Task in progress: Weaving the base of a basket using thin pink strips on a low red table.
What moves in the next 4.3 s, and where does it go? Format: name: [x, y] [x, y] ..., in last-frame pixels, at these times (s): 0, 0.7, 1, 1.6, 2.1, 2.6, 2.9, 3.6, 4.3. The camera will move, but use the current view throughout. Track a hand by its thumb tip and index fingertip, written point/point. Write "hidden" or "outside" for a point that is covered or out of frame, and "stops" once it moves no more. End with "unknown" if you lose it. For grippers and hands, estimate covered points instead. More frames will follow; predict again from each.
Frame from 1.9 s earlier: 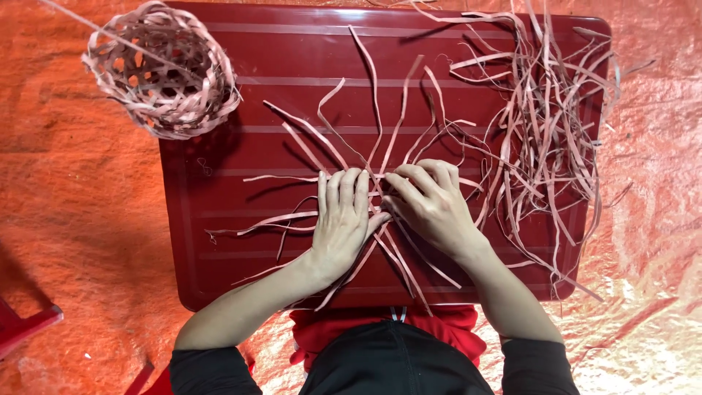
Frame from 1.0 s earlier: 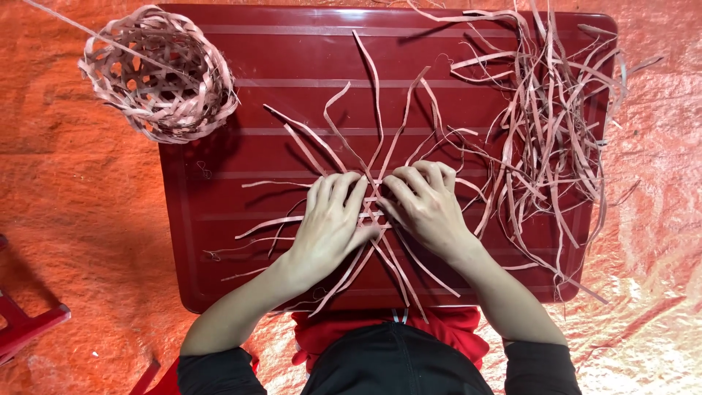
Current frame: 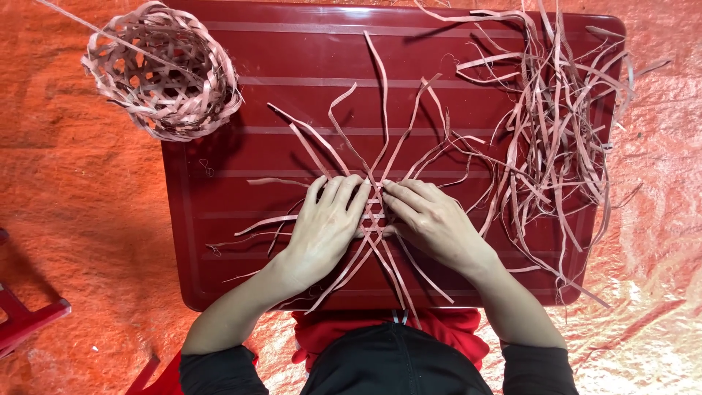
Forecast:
left hand: [357, 237]/[366, 187] [359, 235]/[367, 191] [358, 236]/[368, 190] [360, 237]/[371, 194] [365, 238]/[372, 194] [364, 207]/[375, 182] [366, 201]/[380, 189] [375, 203]/[378, 175] [370, 221]/[369, 185]
right hand: [385, 229]/[386, 198] [382, 227]/[380, 194] [388, 223]/[380, 200] [381, 227]/[381, 203] [382, 197]/[376, 169] [380, 198]/[375, 186] [381, 199]/[380, 195] [391, 198]/[394, 172] [386, 216]/[382, 189]

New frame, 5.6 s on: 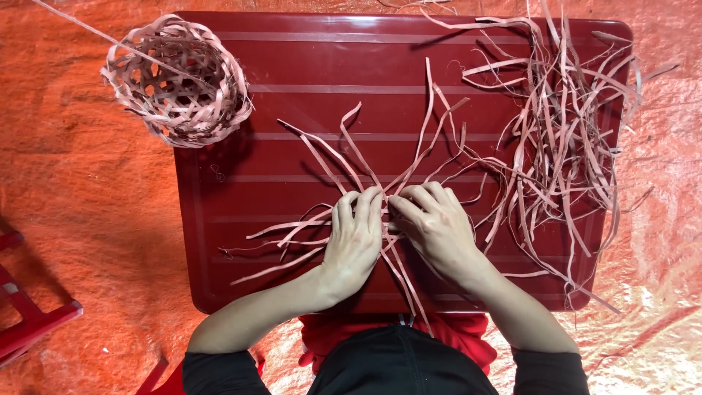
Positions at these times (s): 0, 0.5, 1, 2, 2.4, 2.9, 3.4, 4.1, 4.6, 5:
woven pink strip basket base: [386, 219] [379, 221] [383, 221] [384, 220] [384, 220] [383, 219] [384, 218] [386, 208] [376, 184] [379, 187]
left hand: [361, 230]/[379, 194] [367, 230]/[369, 181] [370, 230]/[375, 202] [367, 232]/[376, 199] [363, 223]/[376, 200] [365, 222]/[376, 200] [362, 232]/[373, 179] [369, 219]/[333, 162] [356, 187]/[328, 140] [344, 214]/[362, 164]
right hand: [401, 222]/[391, 200] [398, 226]/[391, 197] [399, 218]/[396, 209] [403, 239]/[395, 208] [402, 234]/[394, 208] [405, 236]/[397, 210] [406, 236]/[410, 195] [512, 154]/[486, 161] [577, 198]/[571, 135] [399, 220]/[397, 195]

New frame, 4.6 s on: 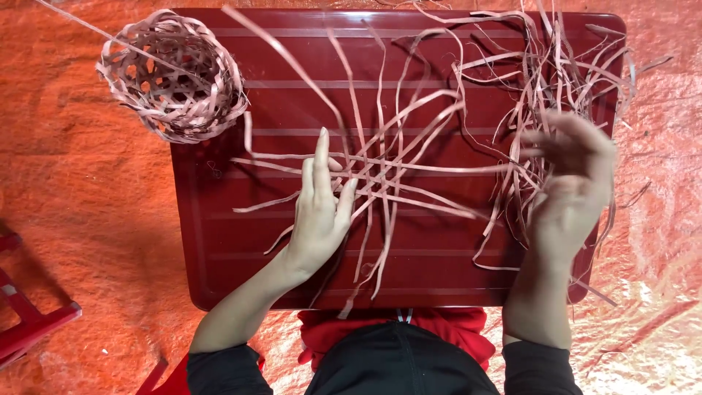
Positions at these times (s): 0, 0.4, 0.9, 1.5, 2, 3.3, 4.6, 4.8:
woven pink strip basket base: [371, 178] [374, 181] [377, 192] [384, 200] [382, 201] stops
left hand: [351, 181]/[322, 134] [339, 208]/[357, 158] [353, 211]/[367, 181] [375, 218]/[374, 185] [361, 218]/[373, 187] [360, 210]/[372, 185] [362, 214]/[361, 197] [362, 214]/[361, 197]
right hand: [567, 184]/[562, 123] [395, 214]/[392, 189] [400, 209]/[393, 190] [396, 211]/[395, 186] [391, 210]/[392, 186] [396, 211]/[391, 187] [398, 212]/[393, 197] [396, 213]/[390, 196]

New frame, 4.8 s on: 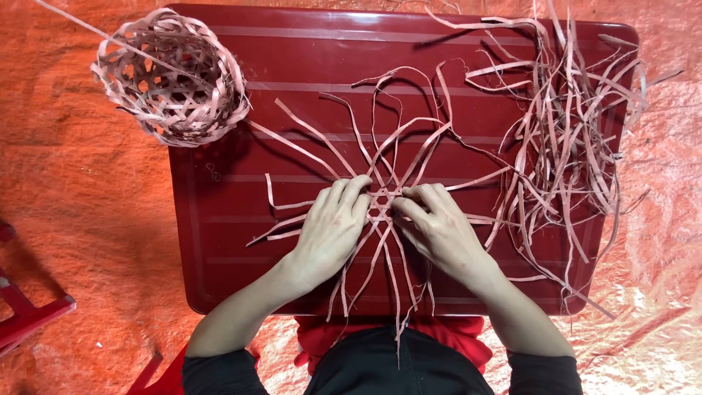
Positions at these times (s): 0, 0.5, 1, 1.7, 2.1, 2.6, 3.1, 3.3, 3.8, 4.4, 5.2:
woven pink strip basket base: [381, 206] [381, 206] [383, 206] [389, 206] [392, 208] [396, 212] [386, 214] [386, 214] [400, 212] [397, 211] [395, 214]
thin dark pink strip: hidden hidden hidden hidden hidden [559, 173] [426, 191] [463, 183] hidden hidden hidden
left hand: [365, 221]/[364, 205] [365, 219]/[362, 206] [361, 214]/[373, 196] [358, 221]/[372, 202] [374, 226]/[377, 195] [391, 231]/[394, 203] [344, 201]/[363, 173] [354, 207]/[357, 165] [382, 225]/[392, 211] [390, 235]/[398, 218] [387, 237]/[397, 219]
right hand: [399, 222]/[394, 205] [400, 220]/[391, 192] [400, 218]/[393, 200] [452, 204]/[455, 175] [542, 147]/[558, 145] [560, 171]/[549, 181] [492, 196]/[486, 182] [526, 180]/[513, 173] [535, 183]/[550, 229] [556, 153]/[574, 143] [631, 217]/[617, 204]

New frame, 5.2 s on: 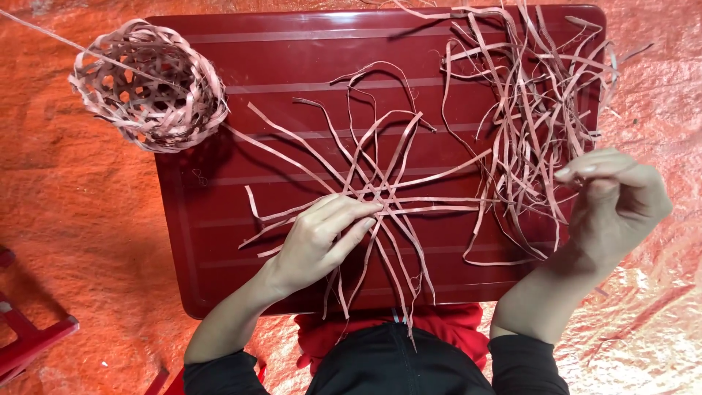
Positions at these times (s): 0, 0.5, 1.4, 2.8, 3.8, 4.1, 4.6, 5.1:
woven pink strip basket base: [375, 201] [377, 200] [370, 201] [372, 206] [374, 219] [380, 226] [377, 223] [370, 220]
flat pink strip: hidden [542, 106] [421, 219] [402, 188] [423, 211] [425, 213] [402, 219] [421, 210]
left hand: [370, 224]/[379, 207] [372, 223]/[381, 206] [382, 270]/[390, 198] [349, 190]/[355, 153] [360, 214]/[374, 214] [364, 216]/[375, 219] [363, 203]/[360, 162] [331, 183]/[312, 149]
right hand: [603, 185]/[591, 175] [560, 128]/[570, 137] [470, 240]/[457, 242] [422, 185]/[414, 182] [399, 186]/[393, 184] [406, 183]/[399, 180] [411, 171]/[404, 168] [420, 168]/[415, 164]

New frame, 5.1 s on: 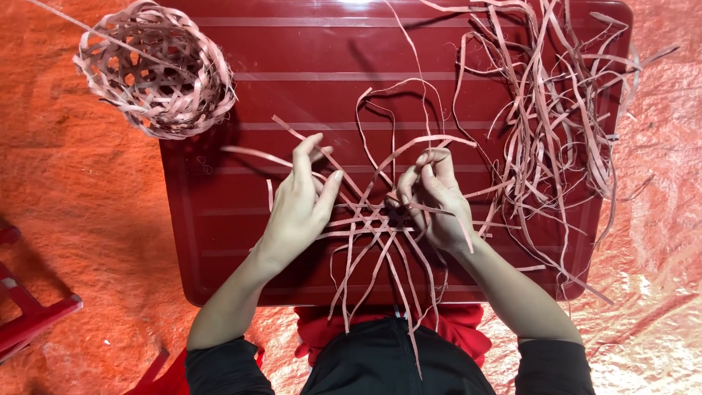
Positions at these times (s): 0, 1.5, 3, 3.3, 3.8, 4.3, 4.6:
woven pink strip basket base: [375, 217] [384, 207] [388, 221] [384, 227] [385, 224] [390, 230] [388, 233]
flat pink strip: [428, 210] [447, 234] hidden hidden hidden hidden hidden
left hand: [337, 177]/[319, 142] [376, 211]/[378, 208] [387, 222]/[392, 212] [373, 197]/[368, 171] [380, 210]/[378, 178] [398, 240]/[400, 232] [398, 244]/[398, 232]
right hand: [429, 166]/[424, 162] [514, 153]/[507, 149] [411, 184]/[401, 179] [412, 189]/[401, 182] [451, 171]/[445, 166] [412, 201]/[405, 199] [411, 188]/[404, 179]

